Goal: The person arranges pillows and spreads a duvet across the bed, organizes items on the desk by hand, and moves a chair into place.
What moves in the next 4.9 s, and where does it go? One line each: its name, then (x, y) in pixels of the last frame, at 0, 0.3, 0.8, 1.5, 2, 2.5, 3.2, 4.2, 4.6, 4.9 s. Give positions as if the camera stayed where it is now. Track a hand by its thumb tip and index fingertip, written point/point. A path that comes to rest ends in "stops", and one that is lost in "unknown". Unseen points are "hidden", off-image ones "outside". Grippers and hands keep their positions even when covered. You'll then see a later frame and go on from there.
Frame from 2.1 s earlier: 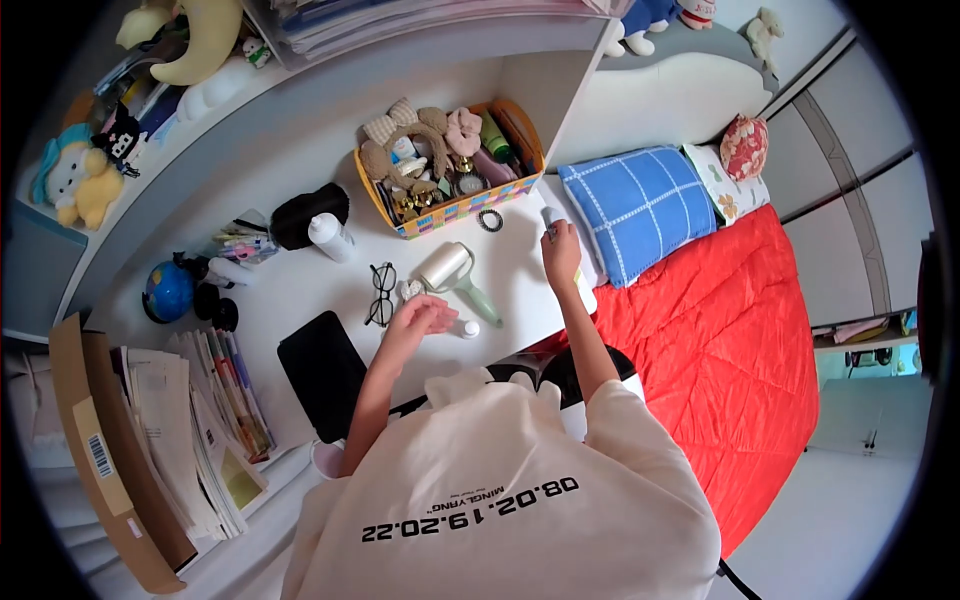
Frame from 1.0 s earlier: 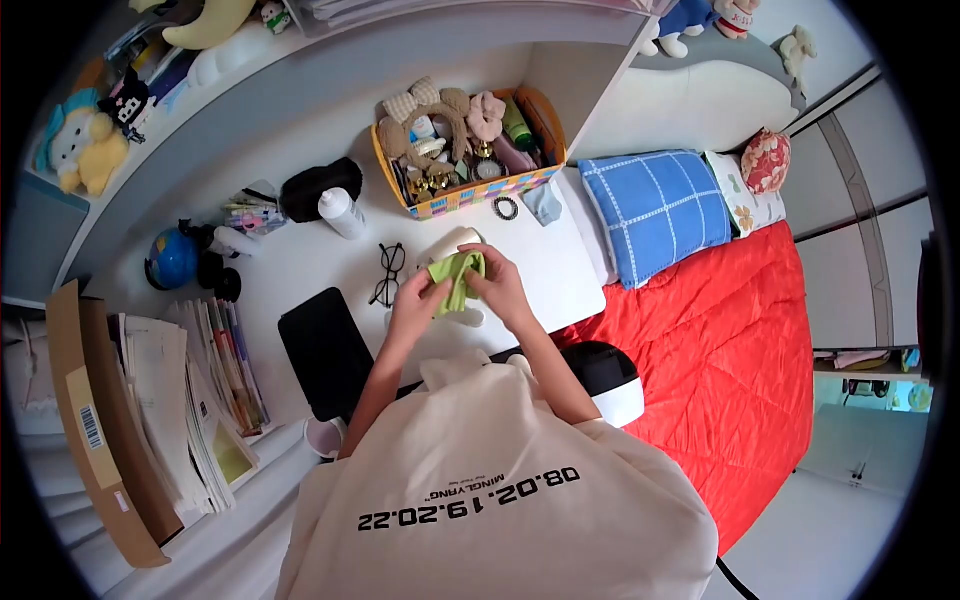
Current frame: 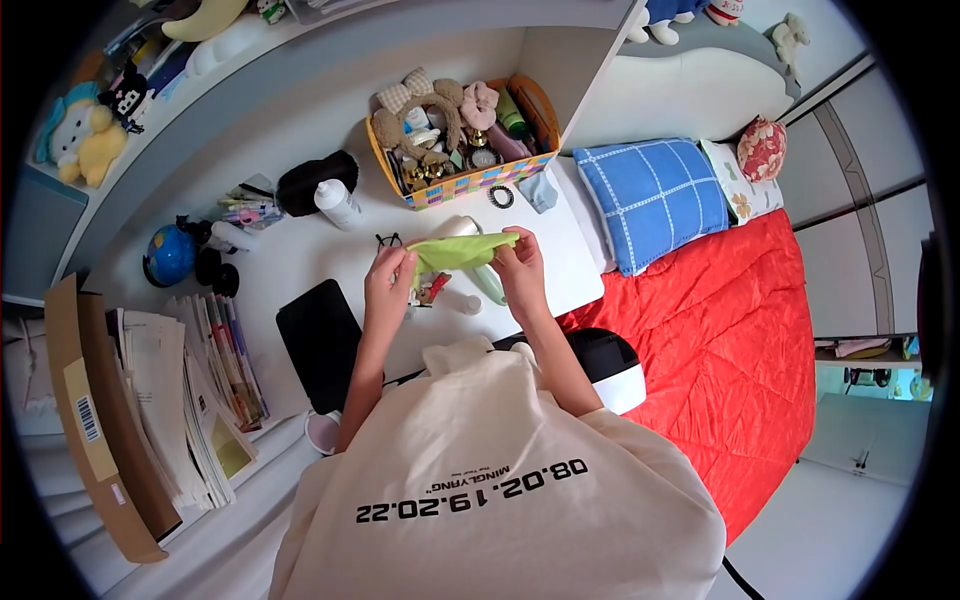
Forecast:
green cloth: (458, 250) (442, 264) (444, 287) (428, 265) (427, 289) (451, 281) (525, 230) (537, 196) stops
black coil hair tie: (501, 196) (501, 196) (501, 196) (501, 196) (501, 196) (501, 196) (501, 196) (500, 192) (474, 186) hidden
small white bottle: (463, 303) (463, 303) (463, 303) (463, 303) (463, 303) (463, 303) (463, 303) (479, 302) (453, 305) (427, 294)
left hand: (412, 255)/(412, 252) (415, 258)/(420, 263) (386, 263)/(400, 252) (395, 277)/(394, 251) (397, 279)/(395, 280) (433, 278)/(432, 258) (446, 272)/(451, 254) (480, 322)/(486, 293) (458, 318)/(460, 300) (431, 303)/(429, 285)
right hand: (502, 240)/(504, 231) (474, 261)/(483, 246) (484, 257)/(463, 256) (482, 273)/(476, 263) (482, 275)/(481, 264) (469, 276)/(474, 259) (527, 230)/(528, 226) (503, 211)/(502, 202) (480, 198)/(482, 190) (470, 157)/(476, 143)

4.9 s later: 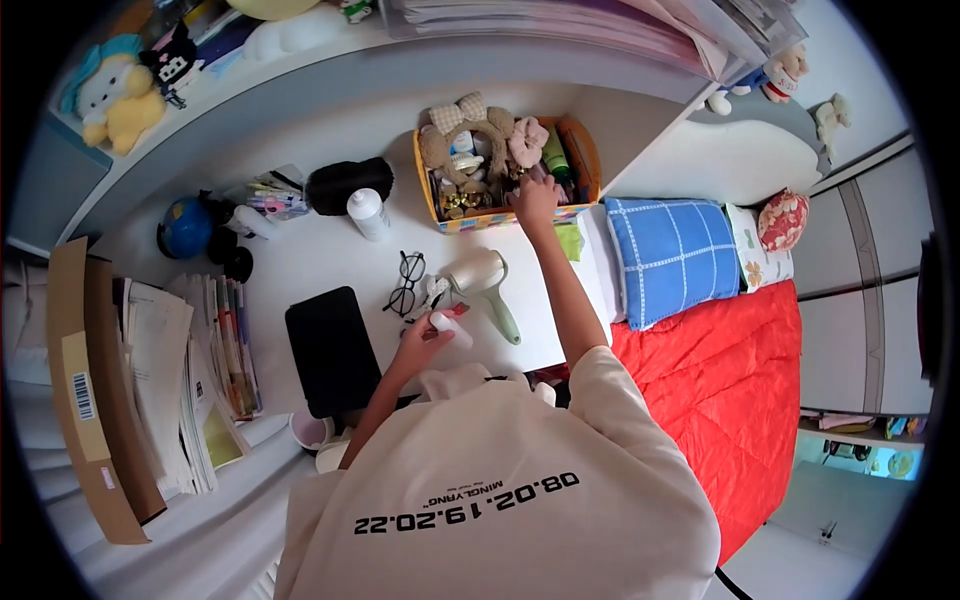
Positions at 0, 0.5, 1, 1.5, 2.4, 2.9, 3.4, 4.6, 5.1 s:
small white bottle: (450, 328) (373, 321) (352, 326) (372, 288) (403, 183) (412, 181) stops
large white bottle: (369, 213) (359, 209) (385, 168) (400, 155) stops
green lint roller: (485, 286) (485, 286) (485, 286) (485, 286) (484, 284) (521, 249) stops
black-framed glasses: (406, 283) (406, 283) (406, 283) (406, 283) (406, 283) (407, 281) (404, 279) (413, 314) (490, 306)
left hand: (449, 334)/(450, 316) (351, 308)/(369, 300) (339, 309)/(356, 305) (373, 281)/(375, 273) (400, 205)/(395, 191) (402, 299)/(396, 281) (384, 276)/(385, 277) (389, 297)/(403, 304) (445, 298)/(456, 302)
right hand: (511, 194)/(520, 182) (356, 225)/(358, 188) (382, 182)/(380, 151) (400, 135)/(403, 124) (491, 305)/(506, 295) (520, 270)/(532, 268) (454, 294)/(455, 265) (428, 317)/(428, 308) (514, 309)/(513, 300)

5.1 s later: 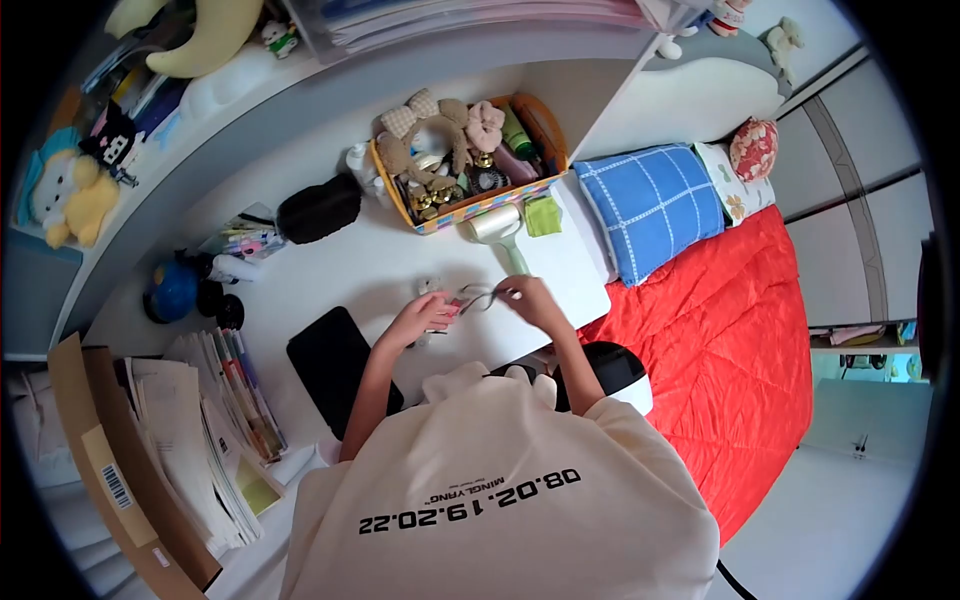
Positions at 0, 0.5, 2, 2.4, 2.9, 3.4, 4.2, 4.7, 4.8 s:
black-framed glasses: (483, 297) (553, 225) (547, 244) stops
small clear plastic case: hidden hidden (409, 368) (405, 354) (395, 355) (414, 348) (453, 341) (499, 334) (508, 332)
clear plastic lid: hidden hidden hidden hidden (281, 409) (392, 358) (458, 331) (492, 330) (501, 328)
left hand: (437, 299)/(449, 300) (445, 320)/(454, 317) (417, 378)/(398, 360) (309, 414)/(289, 405) (292, 404)/(276, 402) (399, 368)/(379, 349) (454, 353)/(438, 320) (494, 348)/(486, 316) (505, 345)/(498, 314)
right hand: (507, 295)/(504, 287) (563, 222)/(555, 220) (427, 371)/(414, 350) (424, 362)/(414, 340) (417, 360)/(402, 338) (423, 357)/(409, 332) (476, 340)/(476, 311) (507, 346)/(505, 318) (518, 343)/(514, 316)

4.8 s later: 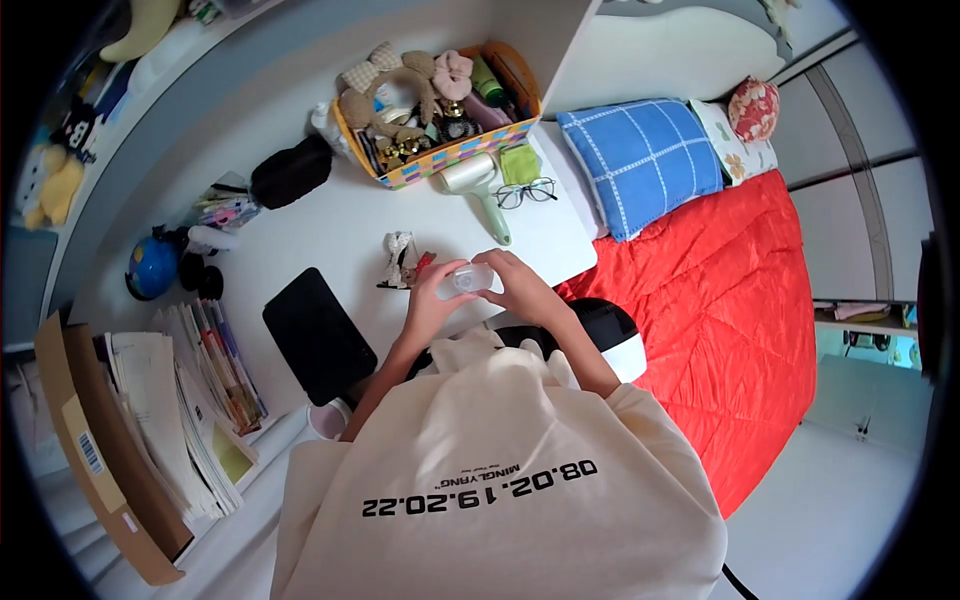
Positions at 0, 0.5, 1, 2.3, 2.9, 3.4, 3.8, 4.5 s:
small clear plastic case: (470, 279) (440, 239) (343, 187) (353, 173) stops
clear plastic lid: (466, 277) (438, 239) (346, 188) hidden hidden hidden hidden hidden
white patterned bow hair clip: (399, 256) (399, 256) (399, 256) (368, 265) (370, 280) (372, 298) (395, 294) (384, 290)
left hand: (472, 297)/(463, 263) (442, 251)/(435, 222) (350, 201)/(341, 179) (365, 277)/(355, 271) (371, 297)/(371, 275) (356, 295)/(355, 276) (389, 301)/(385, 277) (382, 291)/(377, 279)
right hand: (485, 294)/(479, 264) (458, 248)/(448, 224) (392, 246)/(384, 225) (425, 271)/(413, 259) (383, 281)/(383, 275) (386, 304)/(377, 285) (401, 281)/(395, 313) (391, 295)/(383, 290)

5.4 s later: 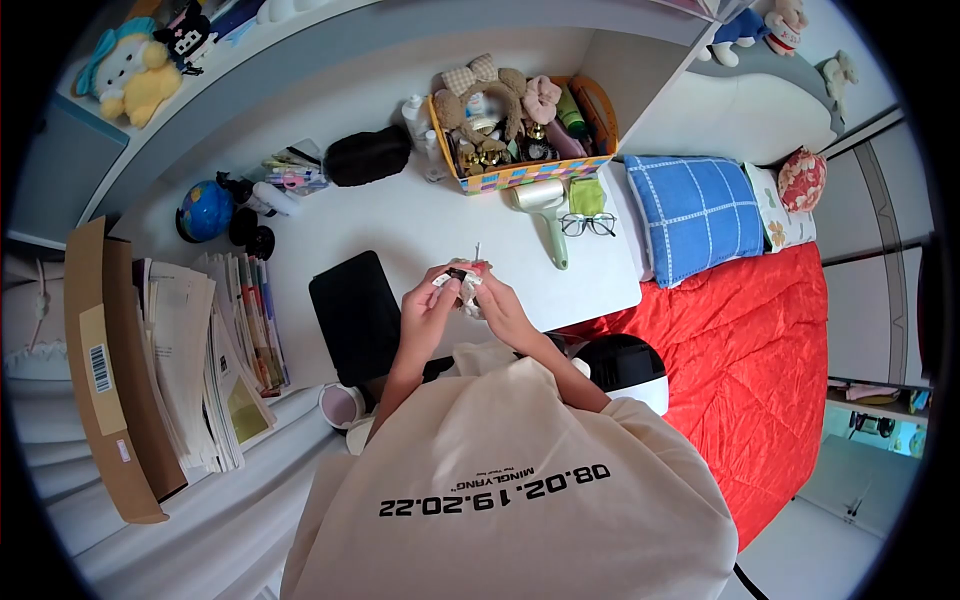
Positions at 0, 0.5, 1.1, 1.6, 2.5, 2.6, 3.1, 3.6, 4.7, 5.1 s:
white patterned bow hair clip: (459, 286) (448, 296) (405, 325) (423, 309) (443, 293) (446, 291) (442, 284) (441, 276) (313, 268) (310, 255)
red hair clip: (480, 265) (480, 265) (480, 265) (461, 269) (473, 260) (471, 264) (470, 264) (462, 255) (340, 240) (331, 239)
thin black stick: hidden hidden (443, 298) (437, 315) hidden hidden hidden hidden (325, 266) (316, 246)
left hand: (452, 282)/(465, 269) (450, 289)/(462, 283) (409, 310)/(408, 307) (426, 295)/(429, 296) (453, 285)/(453, 283) (455, 283)/(456, 282) (451, 276)/(452, 277) (448, 268)/(449, 268) (324, 257)/(321, 256) (317, 247)/(312, 250)
right hand: (474, 289)/(463, 283) (454, 310)/(447, 303) (457, 300)/(458, 290) (471, 282)/(469, 274) (473, 273)/(483, 270) (471, 276)/(481, 274) (473, 271)/(487, 266) (455, 271)/(464, 278) (334, 252)/(349, 247) (329, 252)/(340, 240)

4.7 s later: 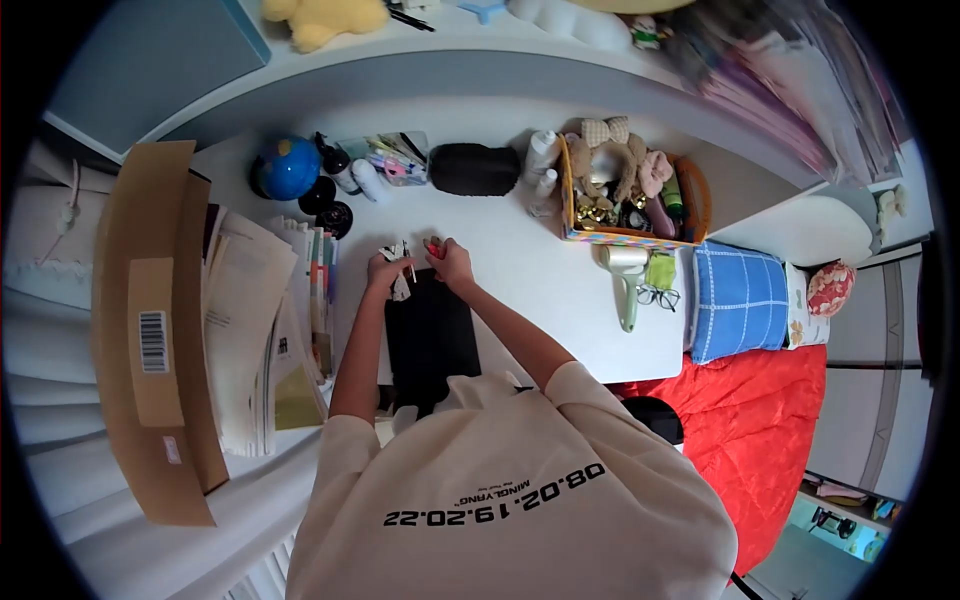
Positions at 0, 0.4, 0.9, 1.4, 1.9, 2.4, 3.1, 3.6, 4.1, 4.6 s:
white patterned bow hair clip: (399, 267) (393, 251) (377, 245) (383, 248) (371, 228) (363, 219) (370, 214) (364, 227) stops
red hair clip: (435, 247) (423, 242) (399, 237) (422, 244) (414, 238) (405, 225) (399, 223) stops
thin black stick: (411, 268) (401, 243) (379, 222) (412, 147) stops
black rectangular pad: (432, 333) (432, 333) (432, 333) (432, 333) (432, 333) (432, 333) (432, 333) (428, 319) (472, 284) (467, 260)
black computer mouse: hidden hidden hidden hidden hidden hidden hidden (446, 326) (490, 269) (480, 249)
left hand: (414, 259)/(409, 257) (404, 245)/(396, 246) (385, 226)/(386, 227) (389, 232)/(390, 235) (384, 238)/(368, 221) (372, 232)/(358, 222) (389, 221)/(383, 223) (404, 345)/(387, 327) (446, 294)/(427, 272) (428, 275)/(418, 262)
right hand: (426, 258)/(442, 258) (418, 255)/(432, 246) (392, 232)/(398, 232) (425, 160)/(431, 156) (410, 236)/(428, 220) (400, 238)/(419, 221) (394, 239)/(410, 231) (444, 347)/(469, 318) (486, 292)/(510, 262) (470, 270)/(495, 237)

